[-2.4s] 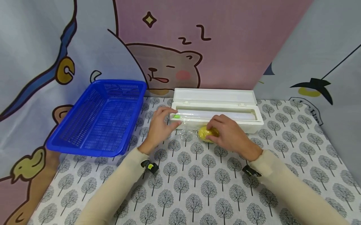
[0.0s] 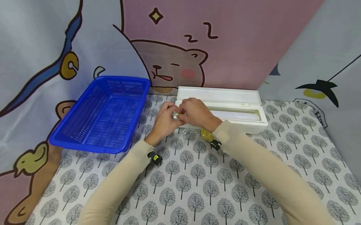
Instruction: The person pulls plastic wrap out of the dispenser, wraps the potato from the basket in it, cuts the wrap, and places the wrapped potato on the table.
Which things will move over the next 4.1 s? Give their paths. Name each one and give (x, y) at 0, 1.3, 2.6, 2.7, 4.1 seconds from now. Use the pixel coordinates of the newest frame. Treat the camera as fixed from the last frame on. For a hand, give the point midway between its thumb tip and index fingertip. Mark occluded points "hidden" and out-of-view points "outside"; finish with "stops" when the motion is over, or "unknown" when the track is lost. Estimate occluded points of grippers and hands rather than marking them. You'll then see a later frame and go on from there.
right hand: (182, 115) (185, 116) (190, 116) (190, 116) (194, 117)

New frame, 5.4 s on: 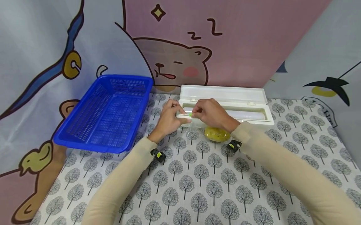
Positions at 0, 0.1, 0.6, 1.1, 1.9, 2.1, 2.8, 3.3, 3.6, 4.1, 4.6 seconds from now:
left hand: (191, 119) (191, 119) (191, 119) (188, 120) (190, 134) (189, 133) (195, 124) (193, 124) (190, 126) (186, 118) (194, 116)

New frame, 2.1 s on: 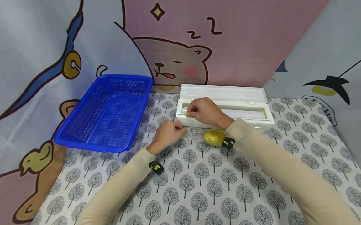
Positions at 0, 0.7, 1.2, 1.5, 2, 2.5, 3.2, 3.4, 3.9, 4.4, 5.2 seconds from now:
left hand: (189, 132) (194, 123) (193, 124) (190, 125) (186, 117) (194, 115) stops

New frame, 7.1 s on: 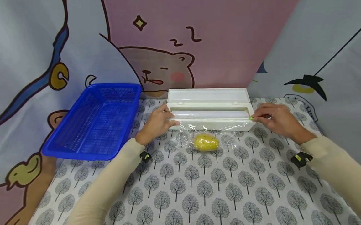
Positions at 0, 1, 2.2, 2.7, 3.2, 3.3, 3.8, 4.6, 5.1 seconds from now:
clear plastic wrap sheet: (206, 134) (206, 134) (207, 135) (207, 134) (207, 134) (207, 134) (207, 134) (207, 138) (206, 142)
left hand: (181, 121) (176, 118) (179, 126) (183, 125) (181, 126) (180, 126) (180, 128) (178, 131) (176, 141)
right hand: (258, 120) (261, 116) (248, 129) (245, 126) (246, 126) (246, 126) (246, 128) (248, 131) (251, 138)

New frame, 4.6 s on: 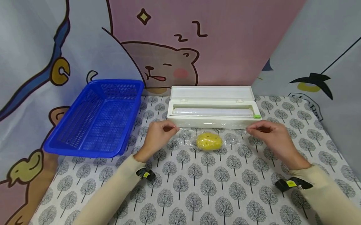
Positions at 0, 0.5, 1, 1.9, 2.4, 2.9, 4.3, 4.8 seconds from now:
clear plastic wrap sheet: (210, 136) (210, 141) (210, 146) (210, 140) (216, 139) (217, 142) (207, 143) (207, 145)
left hand: (182, 129) (180, 140) (179, 152) (191, 145) (212, 139) (210, 144) (209, 145) (201, 153)
right hand: (253, 130) (255, 137) (253, 148) (248, 143) (247, 143) (245, 127) (211, 142) (212, 142)

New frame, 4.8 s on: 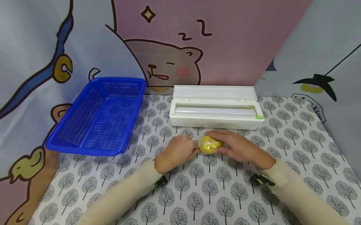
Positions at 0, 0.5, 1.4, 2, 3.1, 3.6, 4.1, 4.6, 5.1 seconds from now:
clear plastic wrap sheet: (209, 144) (212, 148) (213, 152) (214, 155) (214, 151) (212, 147) (212, 143) stops
left hand: (203, 153) (207, 159) (214, 149) (221, 147) (220, 144) (215, 141) (215, 140) (214, 141) (214, 138)
right hand: (214, 142) (218, 146) (221, 146) (221, 145) (218, 146) (218, 145) (221, 141) stops

